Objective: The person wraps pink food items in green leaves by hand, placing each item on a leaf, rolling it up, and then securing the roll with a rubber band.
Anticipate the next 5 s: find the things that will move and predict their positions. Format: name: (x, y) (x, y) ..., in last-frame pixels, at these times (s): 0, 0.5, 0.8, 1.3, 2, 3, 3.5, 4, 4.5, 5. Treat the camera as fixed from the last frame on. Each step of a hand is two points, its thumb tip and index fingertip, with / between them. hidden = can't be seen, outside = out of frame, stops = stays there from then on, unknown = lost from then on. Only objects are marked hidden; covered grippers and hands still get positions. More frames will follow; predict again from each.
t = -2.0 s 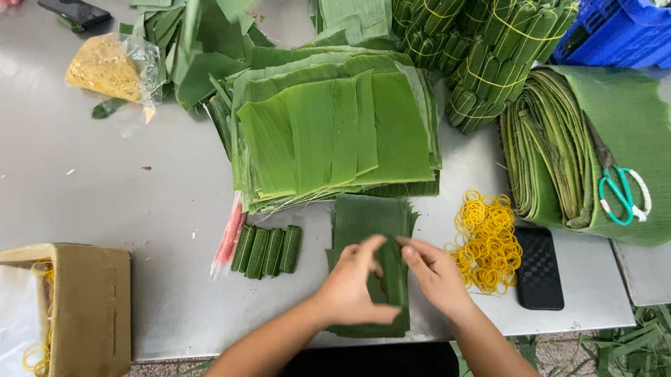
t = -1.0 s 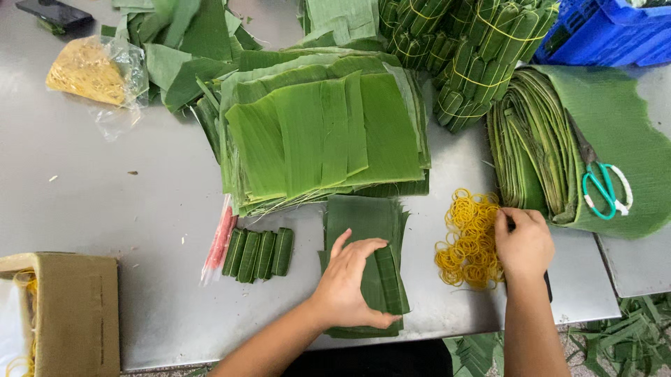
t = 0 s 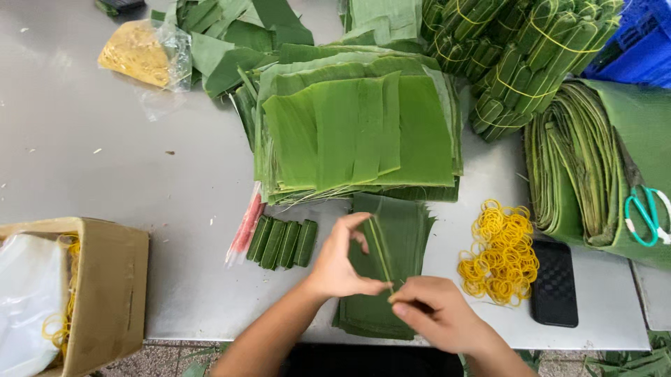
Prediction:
green leaf-wrapped roll: (377, 249) (334, 224) (376, 269) (383, 266) (281, 237) hidden hidden (278, 241) stops
narrow green leaf strip: (390, 123) (390, 123) (390, 123) (390, 123) hidden (269, 215) (319, 284) hidden hidden hidden
wide green leaf piece: (346, 134) (346, 134) (346, 134) (346, 134) (354, 128) (347, 130) (322, 198) (346, 230) (363, 275) (377, 278)
yellow rubber band: (386, 270) (369, 263) (405, 252) (374, 269) hidden hidden hidden hidden hidden hidden
left hand: (387, 287)/(372, 218) (350, 257)/(345, 211) (395, 290)/(361, 248) (391, 307)/(379, 227) (288, 282)/(302, 242) (263, 206)/(288, 194) (301, 223)/(311, 218) (351, 253)/(356, 233) (355, 246)/(373, 248) (376, 298)/(366, 290)
right hand: (402, 305)/(402, 302) (392, 320)/(394, 308) (408, 266)/(397, 236) (400, 276)/(378, 249) (344, 191)/(350, 160) (343, 192)/(339, 182) (364, 209)/(362, 201) (365, 222)/(360, 201) (378, 315)/(354, 287) (382, 272)/(379, 263)

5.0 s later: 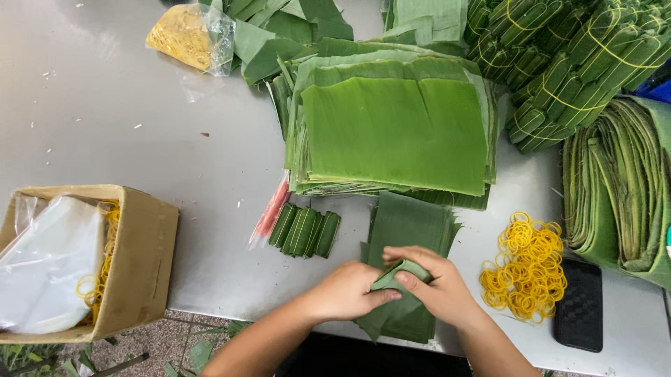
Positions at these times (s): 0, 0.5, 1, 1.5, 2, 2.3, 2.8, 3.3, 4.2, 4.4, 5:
green leaf-wrapped roll: hidden hidden hidden hidden hidden hidden (398, 292) (400, 297) (403, 261) (403, 263) (407, 231)
wide green leaf piece: (398, 278) (402, 241) (411, 243) (406, 244) (415, 232) (408, 245) (396, 253) (399, 267) hidden hidden hidden
pink food stick in plastic: hidden (277, 195) (387, 258) (394, 269) hidden hidden hidden hidden hidden hidden hidden
left hand: (396, 297)/(385, 289) (275, 204)/(270, 202) (378, 256)/(386, 254) (381, 264)/(375, 262) (400, 254)/(398, 243) (389, 268)/(393, 254) (377, 317)/(389, 303) (374, 320)/(381, 305) (397, 264)/(396, 249) (395, 274)/(398, 258) (401, 239)/(402, 227)
right hand: (403, 273)/(401, 263) (384, 280)/(376, 260) (415, 277)/(405, 275) (410, 278)/(417, 274) (405, 263)/(408, 250) (403, 272)/(407, 254) (406, 272)/(407, 251) (405, 313)/(404, 270) (406, 286)/(407, 265) (407, 278)/(409, 261) (414, 250)/(414, 230)

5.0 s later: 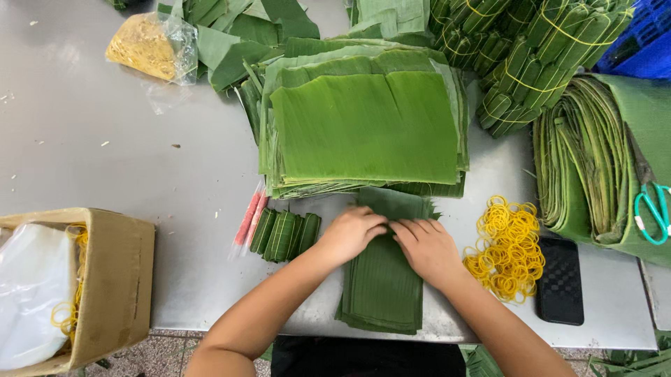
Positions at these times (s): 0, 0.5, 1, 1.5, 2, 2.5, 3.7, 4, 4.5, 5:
green leaf-wrapped roll: (389, 225) (390, 224) (380, 250) (400, 260) (405, 290) (404, 272) (405, 279) (407, 266) (409, 281) (380, 248)
yellow rubber band: hidden hidden hidden hidden hidden hidden hidden (518, 223) (419, 241) (401, 249)
left hand: (384, 233)/(383, 221) (388, 237)/(385, 213) (394, 257)/(392, 240) (395, 294)/(393, 229) (391, 288)/(413, 261) (397, 313)/(396, 243) (406, 311)/(400, 238) (408, 309)/(402, 230) (392, 317)/(398, 235) (376, 260)/(381, 216)
right hand: (397, 243)/(395, 224) (405, 239)/(406, 207) (392, 292)/(387, 252) (405, 286)/(398, 241) (391, 289)/(388, 276) (417, 264)/(407, 250) (507, 228)/(512, 224) (508, 228)/(511, 222) (430, 240)/(419, 247) (388, 290)/(388, 281)

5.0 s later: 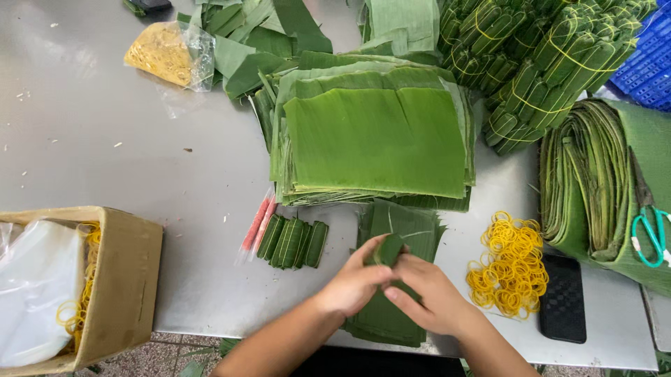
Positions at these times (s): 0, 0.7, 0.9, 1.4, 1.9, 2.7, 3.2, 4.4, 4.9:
green leaf-wrapped roll: (386, 254) (387, 262) (387, 272) (318, 268) (309, 254) stops
large green leaf sheet: (375, 141) (375, 141) (375, 141) (375, 141) (403, 135) (402, 172) (407, 176) (400, 140) (400, 140)
torn green leaf strips: hidden hidden hidden hidden hidden (297, 192) (294, 197) (356, 237) (378, 299)
yellow rubber band: (405, 256) (380, 267) hidden hidden hidden hidden hidden hidden hidden
left hand: (382, 266)/(386, 224) (398, 296)/(377, 224) (397, 311)/(385, 232) (316, 303)/(325, 243) (329, 275)/(331, 235) (302, 206)/(316, 202) (302, 214)/(311, 209) (352, 276)/(356, 267) (391, 285)/(393, 277)
right hand: (392, 296)/(393, 288) (399, 290)/(382, 269) (398, 285)/(385, 255) (379, 230)/(378, 219) (459, 149)/(447, 143) (416, 231)/(410, 236) (439, 210)/(436, 229) (402, 244)/(387, 225) (398, 291)/(395, 274)

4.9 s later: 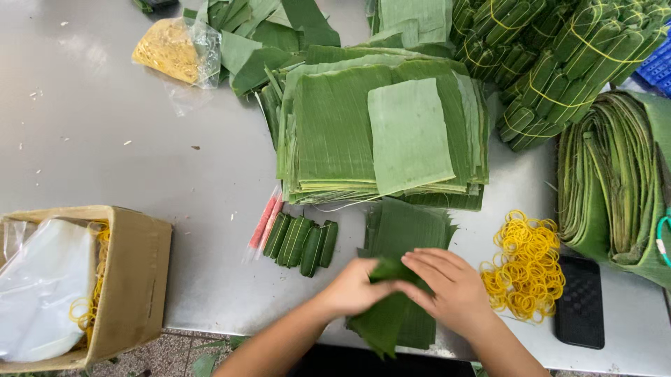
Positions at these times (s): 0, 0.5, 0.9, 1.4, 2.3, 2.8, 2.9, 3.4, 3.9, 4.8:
green leaf-wrapped roll: hidden hidden hidden hidden hidden hidden hidden (408, 312) (407, 308) (415, 271)
pink food stick in plastic: (262, 222) (262, 222) (259, 206) (389, 269) hidden hidden hidden hidden hidden hidden
torn green leaf strips: (386, 298) (389, 269) (402, 255) (402, 248) (411, 241) (410, 233) (408, 234) (406, 271) (401, 270) hidden
left hand: (399, 284)/(402, 276) (327, 256)/(325, 249) (263, 211)/(255, 206) (365, 260)/(377, 262) (401, 265)/(402, 255) (400, 261)/(403, 251) (398, 295)/(404, 280) (388, 337)/(393, 324) (388, 330)/(395, 312) (411, 275)/(407, 264)
right hand: (407, 291)/(404, 274) (415, 283)/(411, 264) (396, 296)/(387, 274) (421, 277)/(415, 289) (413, 277)/(413, 261) (418, 266)/(412, 246) (419, 265)/(415, 244) (414, 320)/(412, 283) (429, 330)/(412, 280) (419, 280)/(419, 266)

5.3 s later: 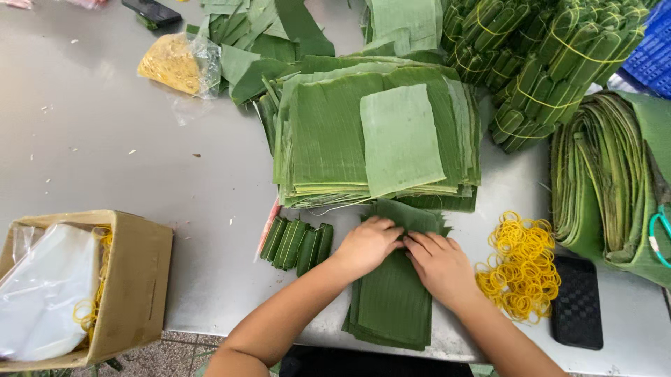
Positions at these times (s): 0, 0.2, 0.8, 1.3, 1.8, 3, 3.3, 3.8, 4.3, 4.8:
green leaf-wrapped roll: (405, 237) (409, 224) (390, 253) (408, 272) (407, 297) (401, 298) (407, 300) (398, 268) (385, 269) (375, 254)
yellow rubber band: hidden hidden hidden hidden hidden hidden (553, 297) (437, 273) (375, 266) (372, 260)
left hand: (400, 251)/(400, 231) (403, 240)/(404, 216) (401, 268)/(402, 246) (404, 306)/(400, 245) (393, 281)/(414, 286) (400, 337)/(399, 262) (401, 341)/(405, 265) (394, 298)/(400, 244) (381, 310)/(388, 243) (374, 288)/(372, 229)
right hand: (413, 256)/(411, 239) (413, 241)/(416, 220) (401, 294)/(402, 255) (410, 303)/(408, 256) (398, 292)/(397, 278) (514, 278)/(526, 277) (543, 283)/(547, 277) (441, 276)/(440, 269) (409, 274)/(407, 271) (384, 300)/(388, 300)

